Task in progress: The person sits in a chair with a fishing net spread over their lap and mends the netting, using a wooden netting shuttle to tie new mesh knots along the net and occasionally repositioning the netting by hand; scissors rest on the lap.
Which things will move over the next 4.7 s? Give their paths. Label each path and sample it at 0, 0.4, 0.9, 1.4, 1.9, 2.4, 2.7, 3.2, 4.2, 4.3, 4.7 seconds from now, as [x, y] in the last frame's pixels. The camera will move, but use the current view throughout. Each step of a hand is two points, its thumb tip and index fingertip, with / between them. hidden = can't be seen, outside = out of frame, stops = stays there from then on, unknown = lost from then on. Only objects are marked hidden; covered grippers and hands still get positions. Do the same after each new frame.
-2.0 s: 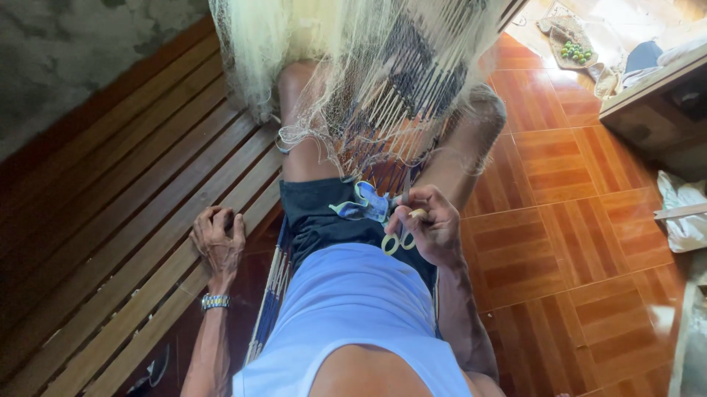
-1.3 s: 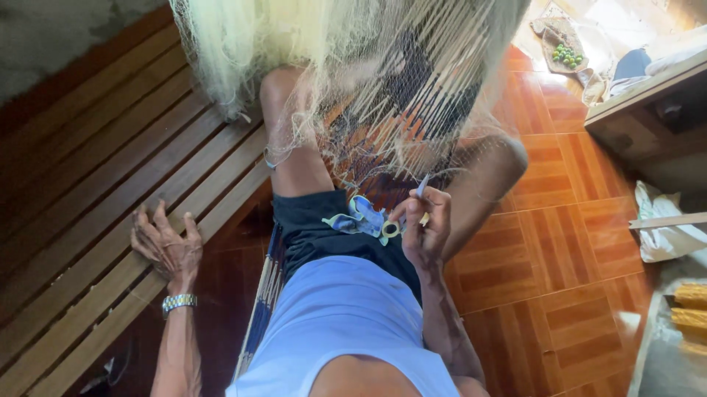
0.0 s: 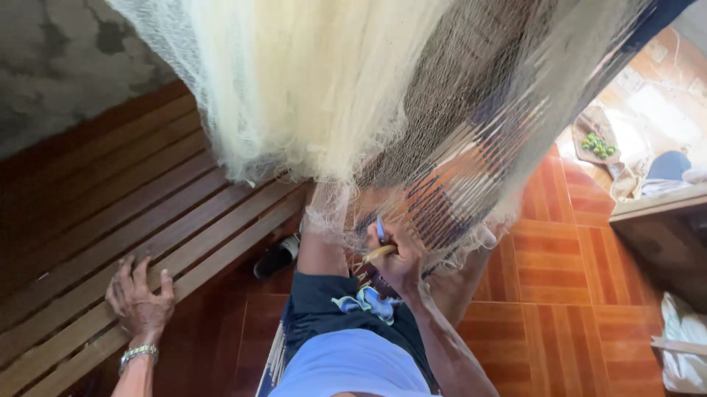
yellow-handled scissors: [382, 234] [386, 235] [357, 227] [331, 233] [310, 231] [254, 290] [288, 341] [306, 353] outside outside outside
wooden netting shuttle: [381, 253] [387, 252] [361, 248] [340, 250] [318, 237] [265, 295] [302, 342] [314, 355] outside outside outside
white fishing net: [353, 99] [363, 105] [357, 110] [326, 65] [326, 55] [309, 123] [322, 173] [309, 200] [299, 309] [297, 316] [283, 331]
left hand: [164, 273]/[149, 260] [173, 269]/[152, 252] [145, 335]/[136, 287] unknown
right hand: [372, 232]/[379, 232] [374, 231]/[378, 228] [347, 226]/[353, 226] [324, 241]/[327, 239] [302, 238]/[301, 236] [247, 298]/[246, 296] [273, 335]/[271, 333] [289, 354]/[291, 353] outside outside outside

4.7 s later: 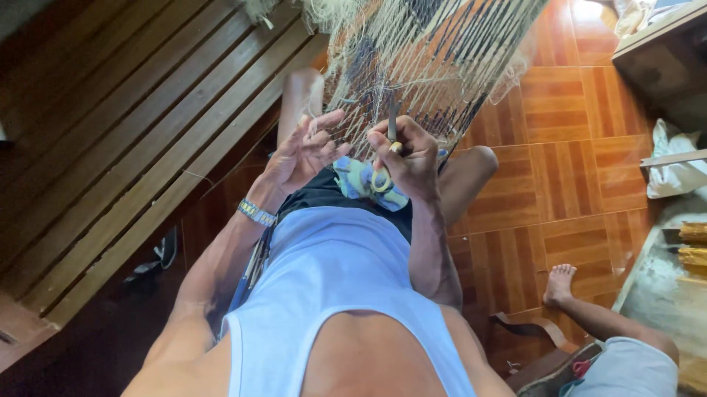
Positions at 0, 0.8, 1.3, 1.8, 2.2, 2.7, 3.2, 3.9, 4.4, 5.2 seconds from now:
yellow-handled scissors: [391, 138] [455, 194] [426, 199] [422, 212] [360, 189] [323, 173] [320, 173] [340, 182] stops
wooden netting shuttle: [395, 148] [468, 223] [461, 198] [459, 215] [370, 206] [328, 184] [326, 178] [330, 222] [349, 227] [385, 231]
white fishing net: [370, 55] [334, 104] [323, 112] [323, 118] [308, 114] [299, 89] [304, 74] [302, 30] outside [320, 83]
left hand: [304, 118]/[341, 115] [292, 127]/[299, 133] [298, 131]/[304, 132] [284, 121]/[289, 133] [269, 112]/[278, 119] [235, 115]/[252, 120] [242, 118]/[253, 111] [247, 129]/[254, 143] [265, 134]/[261, 119] [263, 128]/[268, 134]
right hand: [369, 135]/[370, 132] [497, 202]/[478, 189] [448, 175]/[432, 180] [450, 196]/[432, 200] [355, 195]/[359, 195] [328, 178]/[336, 178] [330, 180]/[330, 175] [317, 214]/[311, 211] [336, 213]/[333, 210] [370, 209]/[371, 193]

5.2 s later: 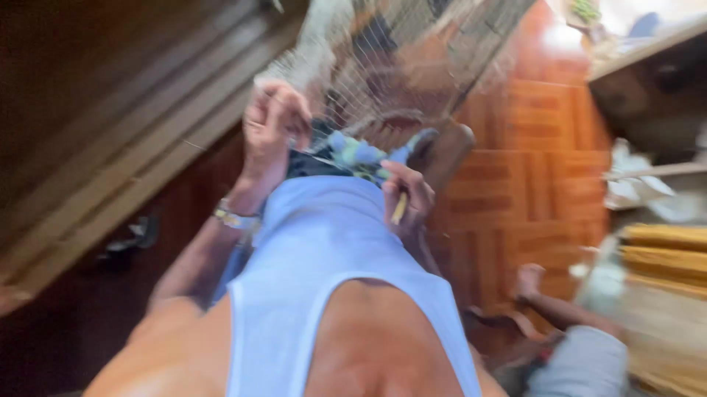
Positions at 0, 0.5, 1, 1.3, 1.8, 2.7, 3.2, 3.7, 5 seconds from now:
wooden netting shuttle: [400, 207] [409, 204] [415, 192] [407, 184] [445, 204] [393, 147] [403, 153] [409, 154] [416, 169]
white fishing net: [348, 61] [341, 65] [344, 50] [333, 68] [324, 75] [346, 67] [340, 77] [350, 80] [326, 47]
left hand: [287, 98]/[291, 106] [275, 100]/[277, 101] [270, 104]/[275, 112] [271, 110]/[276, 107] [269, 96]/[273, 88] [309, 111]/[319, 95] [275, 82]/[280, 88] [298, 97]/[311, 82] [279, 96]/[285, 101]
right hand: [389, 185]/[388, 172] [401, 181]/[395, 159] [403, 166]/[382, 156] [394, 173]/[395, 158] [461, 172]/[446, 172] [389, 142]/[359, 130] [387, 144]/[372, 147] [395, 143]/[381, 143] [416, 162]/[403, 162]

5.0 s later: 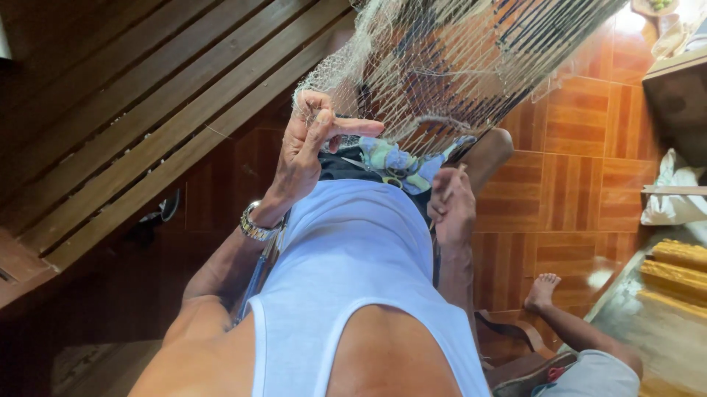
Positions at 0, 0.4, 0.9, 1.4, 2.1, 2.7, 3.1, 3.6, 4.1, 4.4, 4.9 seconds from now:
wooden netting shuttle: [455, 183] [475, 212] [461, 209] [426, 210] [428, 235] [415, 256] [398, 253] [397, 241] [497, 224] [489, 183] [402, 191]
white fishing net: [381, 61] [378, 64] [374, 65] [371, 65] [383, 71] [385, 76] [384, 79] [374, 74] [371, 71] [370, 66] [387, 68]
left hand: [322, 113]/[328, 117] [326, 115]/[334, 120] [315, 114]/[323, 120] [313, 115]/[321, 120] [319, 117]/[334, 126] [376, 147]/[340, 124] [388, 146]/[351, 126] [367, 128]/[338, 121] [355, 124]/[320, 118] [359, 127]/[325, 121] [363, 133]/[327, 124]
right hand: [455, 176]/[441, 173] [489, 200]/[473, 195] [464, 199]/[446, 198] [419, 209]/[412, 209] [410, 232]/[408, 236] [393, 256]/[391, 257] [387, 255]/[384, 252] [379, 243]/[375, 237] [537, 218]/[504, 189] [509, 197]/[500, 182] [412, 200]/[410, 187]

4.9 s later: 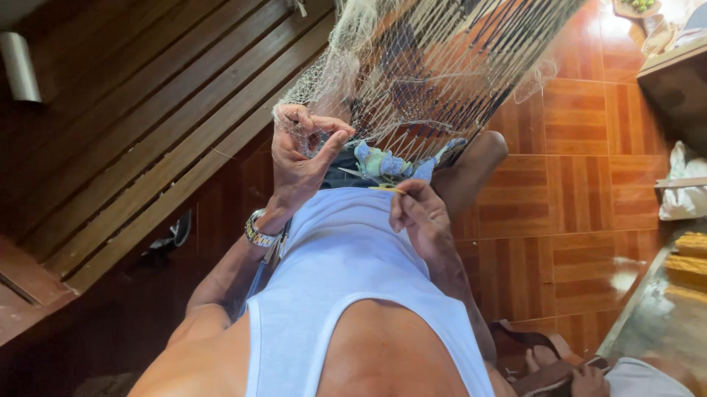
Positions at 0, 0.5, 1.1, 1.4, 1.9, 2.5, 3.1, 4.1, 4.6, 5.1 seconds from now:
wooden netting shuttle: [395, 191] [460, 170] [473, 168] [530, 181] [416, 156] [364, 130] [347, 142] [406, 153] [464, 124] [445, 160]
white fishing net: [365, 72] [363, 72] [361, 79] [350, 78] [342, 74] [345, 51] [342, 45] [355, 61] [348, 65] [356, 63]
left hand: [349, 133]/[315, 126] [350, 131]/[314, 128] [347, 131]/[312, 129] [347, 133]/[313, 134] [337, 134]/[304, 138] [339, 135]/[307, 139] [342, 141]/[309, 144] [340, 139]/[317, 140] [318, 135]/[311, 141] [322, 135]/[315, 141]
right hand: [406, 199]/[403, 186] [454, 185]/[429, 176] [478, 175]/[455, 163] [538, 185]/[515, 175] [424, 164]/[415, 152] [393, 133]/[370, 127] [367, 136]/[352, 132] [409, 163]/[407, 148] [443, 135]/[435, 119] [414, 165]/[402, 167]

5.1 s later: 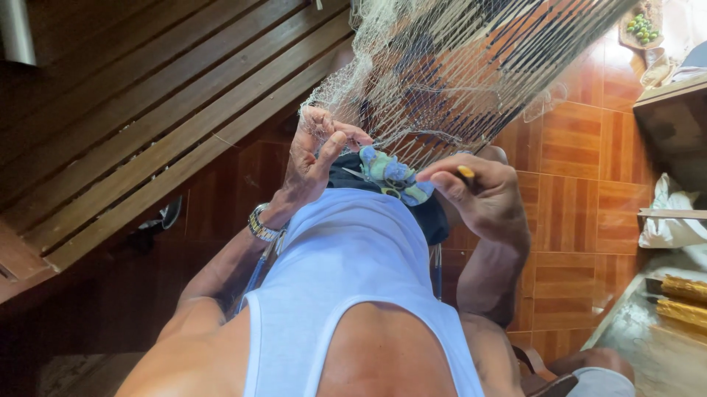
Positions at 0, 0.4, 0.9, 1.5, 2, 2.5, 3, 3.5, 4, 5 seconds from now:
wooden netting shuttle: [466, 174] [485, 160] [435, 195] [352, 223] [357, 211] [351, 211] [332, 228] [315, 232] [336, 211] [377, 161]
white fishing net: [387, 66] [386, 65] [387, 68] [384, 67] [379, 60] [377, 55] [387, 65] [385, 61] [380, 60] [378, 48]
left hand: [343, 135]/[334, 140] [345, 136]/[336, 140] [352, 137]/[333, 136] [365, 145]/[339, 139] [338, 124]/[333, 138] [338, 124]/[333, 137] [350, 145]/[339, 140] [365, 141]/[337, 140] [339, 122]/[334, 130] [340, 129]/[337, 141]
right hand: [434, 175]/[421, 176] [446, 161]/[430, 144] [404, 182]/[391, 160] [342, 209]/[322, 184] [345, 210]/[335, 174] [343, 212]/[334, 209] [329, 225]/[309, 217] [312, 224]/[287, 212] [332, 211]/[311, 193] [383, 173]/[376, 167]

